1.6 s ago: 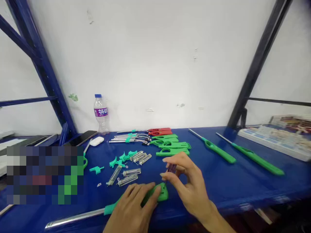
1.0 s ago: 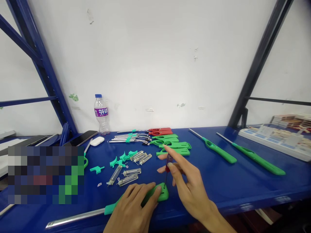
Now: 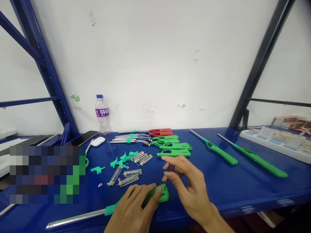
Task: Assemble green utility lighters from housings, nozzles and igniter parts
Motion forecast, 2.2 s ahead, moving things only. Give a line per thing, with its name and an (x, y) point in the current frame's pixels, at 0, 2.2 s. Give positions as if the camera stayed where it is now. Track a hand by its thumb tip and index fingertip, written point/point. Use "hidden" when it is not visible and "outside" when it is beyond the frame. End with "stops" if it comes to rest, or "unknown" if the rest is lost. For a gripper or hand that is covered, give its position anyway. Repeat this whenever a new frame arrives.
assembled green utility lighter: (119, 208) (158, 173)
left hand: (150, 200)/(161, 188) (116, 190)/(134, 181)
right hand: (167, 171)/(162, 160) (169, 195)/(156, 187)

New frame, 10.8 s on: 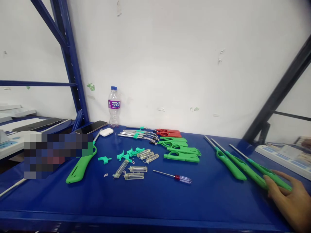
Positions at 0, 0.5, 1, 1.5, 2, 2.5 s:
green housing cover half: (181, 157) (181, 157) (181, 157) (180, 156) (178, 161) (173, 179)

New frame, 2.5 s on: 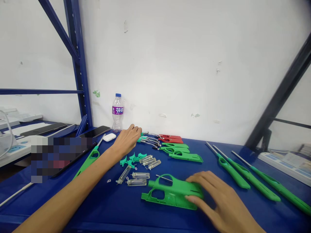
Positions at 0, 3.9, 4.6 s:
green housing cover half: (176, 187) (169, 193) (169, 193)
green housing base half: (170, 199) (174, 216) (175, 216)
left hand: (140, 140)/(140, 134) (133, 210)/(141, 196) (138, 212)/(148, 202)
right hand: (188, 195)/(187, 184) (177, 222)/(174, 214) (178, 220)/(174, 213)

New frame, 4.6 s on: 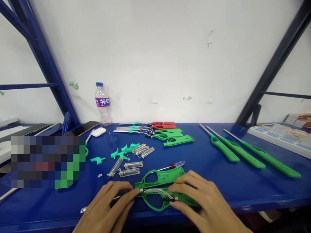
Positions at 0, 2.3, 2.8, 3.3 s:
right hand: (171, 201)/(167, 195) (173, 200)/(175, 204) (171, 200)/(172, 203) (172, 197)/(174, 200)

